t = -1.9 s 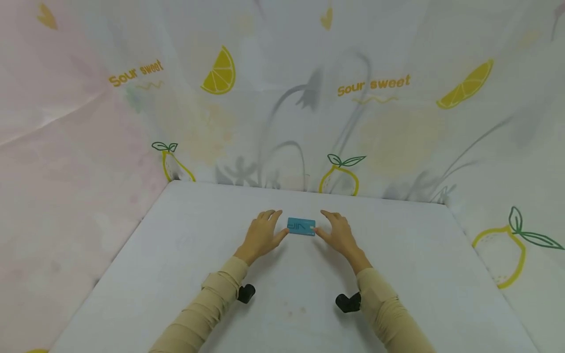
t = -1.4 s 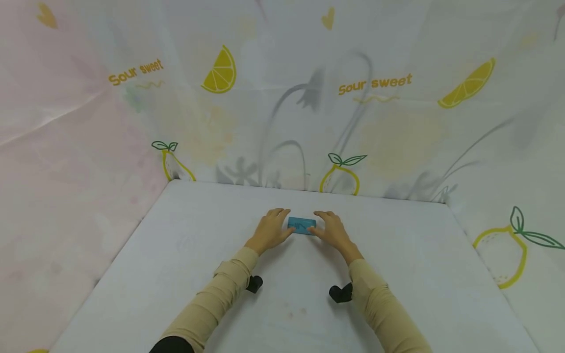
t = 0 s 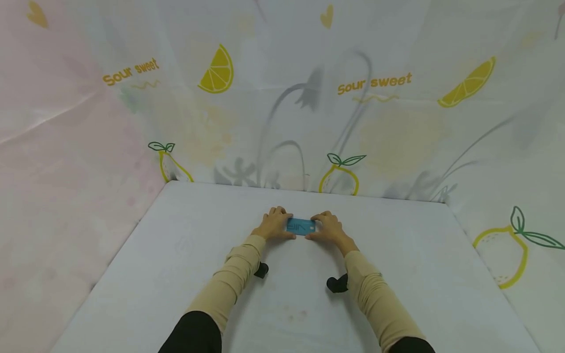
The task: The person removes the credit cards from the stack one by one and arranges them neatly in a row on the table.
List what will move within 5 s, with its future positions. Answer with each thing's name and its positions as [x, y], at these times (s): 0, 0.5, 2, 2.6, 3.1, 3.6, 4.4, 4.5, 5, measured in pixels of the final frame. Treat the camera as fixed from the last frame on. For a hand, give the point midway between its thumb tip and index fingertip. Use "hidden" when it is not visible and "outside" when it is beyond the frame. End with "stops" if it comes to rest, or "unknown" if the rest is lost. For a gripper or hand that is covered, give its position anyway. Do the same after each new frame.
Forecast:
teal VIP card: [301, 227] [301, 226] [294, 225] [271, 228] [250, 230] [231, 234] [217, 245] stops
left hand: [290, 227] [290, 227] [281, 225] [258, 228] [236, 231] [217, 235] [202, 245] [202, 246] [202, 250]
right hand: [304, 229] [304, 229] [297, 228] [275, 230] [254, 234] [233, 237] [218, 249] stops

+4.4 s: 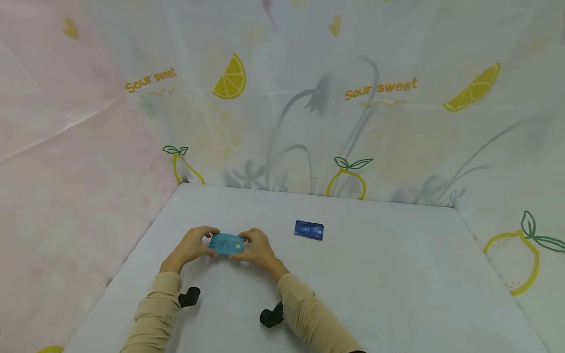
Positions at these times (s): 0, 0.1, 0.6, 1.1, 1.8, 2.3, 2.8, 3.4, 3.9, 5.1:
right hand: [228, 248] [229, 249] [228, 252] [229, 254] [229, 254] [229, 254] [231, 252] [240, 240] [249, 234] [268, 228]

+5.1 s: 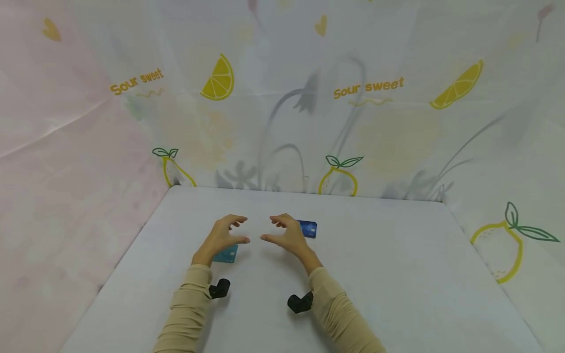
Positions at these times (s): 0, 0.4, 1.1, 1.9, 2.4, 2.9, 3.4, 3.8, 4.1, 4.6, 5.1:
right hand: [261, 228] [266, 226] [276, 226] [283, 224] [289, 224] [295, 225] [300, 225] [302, 227] stops

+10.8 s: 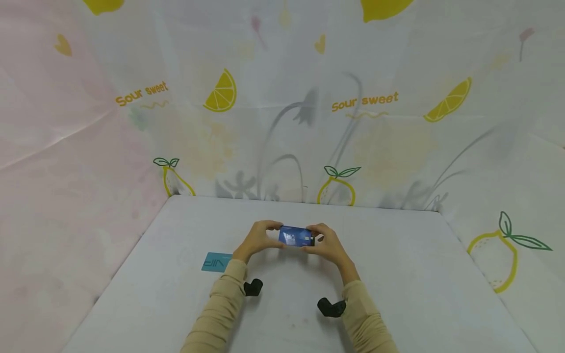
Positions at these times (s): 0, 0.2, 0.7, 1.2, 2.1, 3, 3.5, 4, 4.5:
dark blue VIP card: [295, 236] [294, 238] [291, 243] [289, 246] [284, 251] [276, 256] [273, 259] [269, 259] [265, 259]
left hand: [280, 236] [279, 238] [276, 243] [274, 246] [268, 252] [260, 257] [257, 259] [253, 259] [249, 260]
right hand: [299, 240] [299, 241] [296, 246] [293, 249] [289, 255] [281, 259] [277, 261] [273, 262] [269, 263]

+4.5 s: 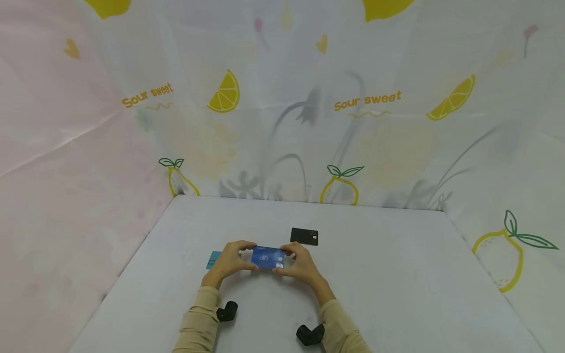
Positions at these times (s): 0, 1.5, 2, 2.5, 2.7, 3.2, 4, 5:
dark blue VIP card: [268, 258] [258, 264] [257, 265] stops
left hand: [252, 258] [243, 264] [242, 266] [240, 266] [240, 266] [238, 267] stops
right hand: [272, 261] [261, 266] [260, 269] stops

